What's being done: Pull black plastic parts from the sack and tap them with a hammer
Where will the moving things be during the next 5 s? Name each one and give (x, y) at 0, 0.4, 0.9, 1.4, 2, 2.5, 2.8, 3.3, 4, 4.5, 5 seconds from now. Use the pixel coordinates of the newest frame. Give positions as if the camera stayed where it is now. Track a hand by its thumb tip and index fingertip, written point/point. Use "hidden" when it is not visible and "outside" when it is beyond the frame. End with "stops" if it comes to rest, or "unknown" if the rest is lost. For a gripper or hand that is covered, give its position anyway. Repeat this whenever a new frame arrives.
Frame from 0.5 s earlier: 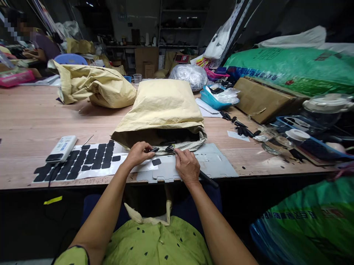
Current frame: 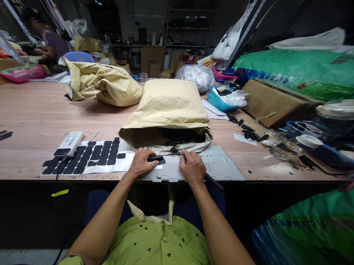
small hammer with black grip: (195, 168) (195, 166) (176, 169) (176, 173) (194, 167) (192, 167) (193, 167) (193, 166) (193, 167) (178, 172) (176, 171)
black plastic part: (155, 158) (155, 159) (156, 158) (155, 157) (156, 156) (160, 176) hidden hidden hidden hidden hidden
black plastic part: hidden hidden hidden hidden hidden hidden hidden (169, 143) (159, 156) (156, 155) (154, 154)
left hand: (157, 161)/(157, 156) (157, 160)/(157, 157) (157, 160)/(157, 157) (156, 159)/(158, 157) (157, 158)/(157, 157) (162, 180)/(162, 177) (162, 195)/(163, 189) (171, 144)/(171, 141) (157, 158)/(157, 155) stops
right hand: (183, 156)/(182, 150) (183, 155)/(181, 151) (166, 162)/(161, 153) (169, 164)/(163, 155) (181, 156)/(176, 150) (180, 156)/(176, 149) (180, 156)/(176, 149) (180, 155)/(176, 149) (181, 156)/(176, 149) (169, 161)/(165, 154) (165, 160)/(160, 153)

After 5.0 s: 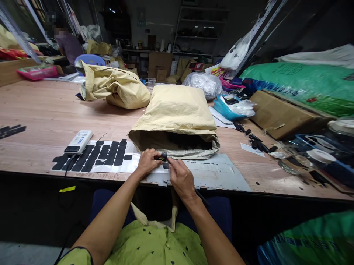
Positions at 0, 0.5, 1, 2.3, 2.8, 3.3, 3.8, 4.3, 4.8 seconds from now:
small hammer with black grip: (183, 176) (189, 172) (198, 170) (198, 170) (197, 169) (197, 170) (198, 171) (186, 175) (188, 175)
left hand: (162, 161)/(162, 158) (162, 161)/(162, 158) (163, 162)/(162, 159) (166, 208)/(169, 196) (168, 136)/(167, 140) unknown
right hand: (172, 164)/(166, 156) (180, 161)/(175, 153) (185, 159)/(182, 154) (185, 159)/(183, 153) (185, 159)/(182, 153) (185, 159)/(182, 153) (185, 159)/(182, 153) (177, 164)/(174, 155) (179, 165)/(175, 156)

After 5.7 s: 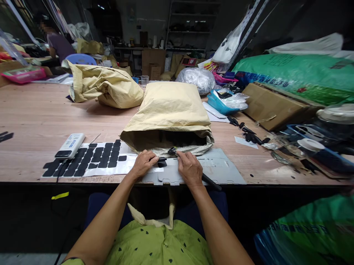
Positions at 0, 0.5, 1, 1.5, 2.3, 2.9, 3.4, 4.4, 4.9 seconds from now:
black plastic part: (160, 160) (159, 184) hidden hidden hidden hidden hidden hidden hidden
black plastic part: hidden hidden hidden hidden (159, 158) (159, 154) (164, 155) (238, 128) (238, 128)
left hand: (159, 156)/(156, 165) (162, 191)/(161, 186) (166, 143)/(164, 144) (163, 141)/(161, 139) (159, 160)/(160, 157) (158, 154)/(161, 153) (161, 158)/(160, 156) (161, 159)/(161, 160) unknown
right hand: (181, 158)/(178, 151) (180, 157)/(178, 151) (180, 157)/(177, 151) (180, 157)/(177, 151) (180, 158)/(178, 152) (179, 158)/(179, 150) (165, 154)/(165, 153) (222, 151)/(221, 149) (190, 161)/(193, 161)

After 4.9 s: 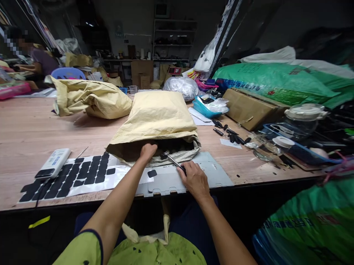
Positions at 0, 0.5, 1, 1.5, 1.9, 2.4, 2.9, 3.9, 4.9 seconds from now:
small hammer with black grip: (184, 171) (184, 170) (184, 171) (169, 182) (166, 185) (164, 185) (167, 186) (178, 172) (184, 164)
black plastic part: hidden hidden (149, 165) (150, 167) (149, 167) (149, 167) (149, 168) (151, 209) hidden
right hand: (178, 168)/(181, 168) (178, 167)/(182, 167) (179, 167)/(180, 168) (167, 180)/(163, 168) (164, 184)/(160, 172) (163, 185)/(158, 173) (167, 185)/(163, 173) (174, 170)/(172, 163) (182, 164)/(182, 158)

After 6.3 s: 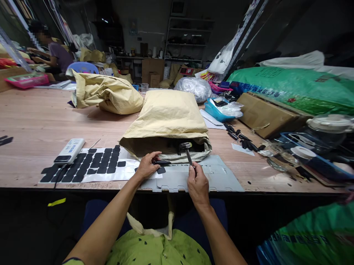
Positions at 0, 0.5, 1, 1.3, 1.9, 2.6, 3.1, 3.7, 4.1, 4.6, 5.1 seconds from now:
small hammer with black grip: (192, 167) (176, 182) (176, 181) (177, 182) (173, 182) (177, 179) (184, 173) (188, 175) stops
black plastic part: (161, 163) (160, 163) (159, 163) (159, 164) (160, 164) (162, 164) (162, 163) (164, 163) (164, 165) stops
left hand: (158, 166)/(162, 153) (157, 167)/(163, 155) (158, 166)/(161, 162) (159, 166)/(161, 163) (159, 168)/(161, 163) (159, 167)/(161, 163) (160, 166)/(160, 162) (164, 165)/(163, 161) (163, 165)/(164, 162) (163, 168)/(165, 161) (164, 169)/(165, 164)
right hand: (191, 166)/(189, 162) (173, 179)/(171, 172) (174, 177)/(172, 171) (175, 179)/(173, 172) (173, 180)/(169, 172) (175, 178)/(172, 169) (182, 172)/(180, 164) (185, 169)/(183, 162) (183, 169)/(183, 162) (165, 168)/(163, 163) (167, 167)/(169, 161)

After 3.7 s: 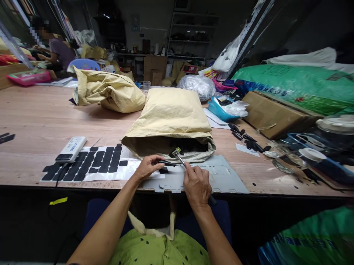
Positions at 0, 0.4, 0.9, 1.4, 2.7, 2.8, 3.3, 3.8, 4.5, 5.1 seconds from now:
left hand: (166, 165)/(166, 161) (166, 166)/(166, 162) (166, 168)/(167, 161) (167, 170)/(167, 164) (165, 168)/(164, 158) (166, 169)/(167, 163) (168, 171)/(167, 167) (167, 171)/(167, 169) (162, 169)/(164, 163) (165, 169)/(166, 166)
right hand: (188, 169)/(185, 162) (186, 170)/(185, 162) (168, 168)/(166, 163) (170, 167)/(171, 161) (169, 169)/(168, 161) (168, 169)/(168, 163) (168, 170)/(167, 166) stops

